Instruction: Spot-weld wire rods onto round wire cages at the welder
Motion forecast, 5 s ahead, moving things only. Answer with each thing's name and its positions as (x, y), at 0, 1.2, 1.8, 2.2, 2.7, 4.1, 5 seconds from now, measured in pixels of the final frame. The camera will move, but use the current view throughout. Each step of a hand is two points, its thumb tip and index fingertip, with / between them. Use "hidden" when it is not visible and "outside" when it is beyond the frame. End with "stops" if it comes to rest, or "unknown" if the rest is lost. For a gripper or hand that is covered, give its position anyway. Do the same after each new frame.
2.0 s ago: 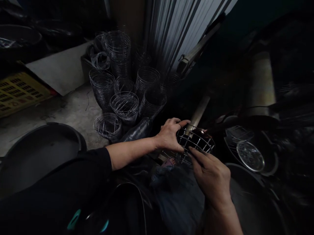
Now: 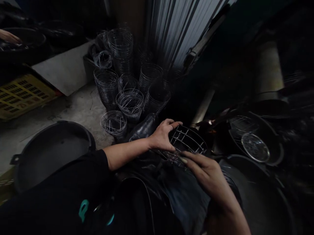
round wire grid cage: (185, 145) (203, 130) (203, 124) (199, 126) (187, 142) (203, 124) (186, 140)
short wire rods: (180, 155) (199, 138) (214, 139) (188, 156) (185, 152) (220, 135) (166, 168)
left hand: (178, 153)/(183, 124) (196, 136)/(197, 111) (200, 127)/(197, 101) (184, 133)/(181, 113) (177, 149)/(184, 122) (193, 127)/(196, 103) (178, 149)/(183, 120)
right hand: (184, 158)/(177, 154) (203, 136)/(199, 133) (217, 138)/(220, 131) (190, 158)/(189, 148) (189, 152)/(185, 144) (221, 133)/(227, 126) (171, 167)/(161, 164)

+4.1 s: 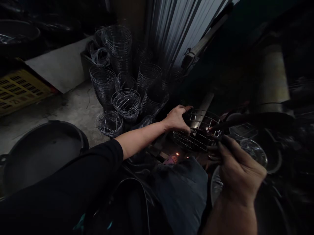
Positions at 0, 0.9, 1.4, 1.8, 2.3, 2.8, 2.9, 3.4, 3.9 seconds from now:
round wire grid cage: (199, 131) (181, 147) (178, 151) (178, 153) (181, 157) (188, 151) (190, 150) (194, 146) (200, 138)
short wire rods: (216, 145) (157, 179) (178, 181) (179, 178) (175, 165) (183, 162) (185, 161) (188, 157) (195, 147)
left hand: (189, 134)/(193, 108) (172, 157)/(179, 125) (171, 162)/(178, 129) (170, 163)/(177, 131) (175, 167)/(182, 135) (181, 161)/(187, 130) (182, 161)/(187, 129) (185, 155)/(189, 124) (191, 145)/(194, 116)
right hand: (217, 143)/(224, 136) (162, 179)/(152, 174) (180, 187)/(178, 171) (183, 184)/(180, 166) (179, 164)/(175, 160) (186, 164)/(181, 156) (188, 164)/(184, 156) (191, 158)/(187, 152) (199, 146)/(197, 142)

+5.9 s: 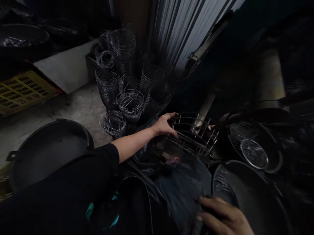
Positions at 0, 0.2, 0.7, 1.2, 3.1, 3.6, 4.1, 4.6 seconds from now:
round wire grid cage: (194, 133) (188, 145) (191, 147) (201, 142) (205, 124) (197, 131) (189, 137) (191, 139)
round wire basket frame: hidden hidden hidden hidden (199, 119) (188, 140) (134, 100) (130, 100)
short wire rods: hidden (186, 175) (186, 157) (194, 152) hidden hidden hidden hidden
left hand: (180, 138)/(179, 115) (174, 151)/(179, 123) (185, 157)/(188, 129) (193, 149)/(196, 122) (197, 106)/(200, 104) (172, 134)/(180, 141) (119, 91)/(126, 88) (131, 113)/(133, 108)

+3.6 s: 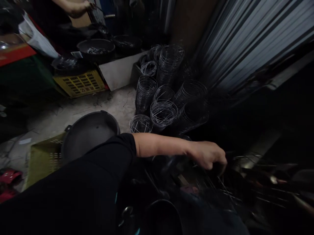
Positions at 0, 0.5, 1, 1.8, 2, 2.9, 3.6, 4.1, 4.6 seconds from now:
round wire grid cage: (243, 171) (228, 174) (233, 179) outside hidden (189, 205) (202, 179) hidden hidden
round wire basket frame: (226, 178) (166, 109) (162, 108) (163, 103) (163, 103) (163, 103) hidden hidden hidden
left hand: (209, 164)/(220, 177) (159, 100)/(166, 98) (162, 122)/(165, 118) (174, 155)/(181, 150) (174, 157)/(182, 153) (196, 184)/(189, 184) (205, 167)/(201, 162) unknown

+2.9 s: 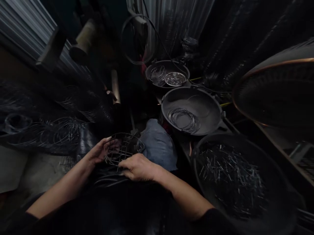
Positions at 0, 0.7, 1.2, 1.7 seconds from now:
round wire grid cage: (120, 149) (113, 131) hidden hidden
left hand: (112, 138)/(118, 141) (90, 129)/(99, 127) unknown
right hand: (120, 173)/(119, 170) (208, 169)/(206, 163) (175, 164)/(173, 161) unknown

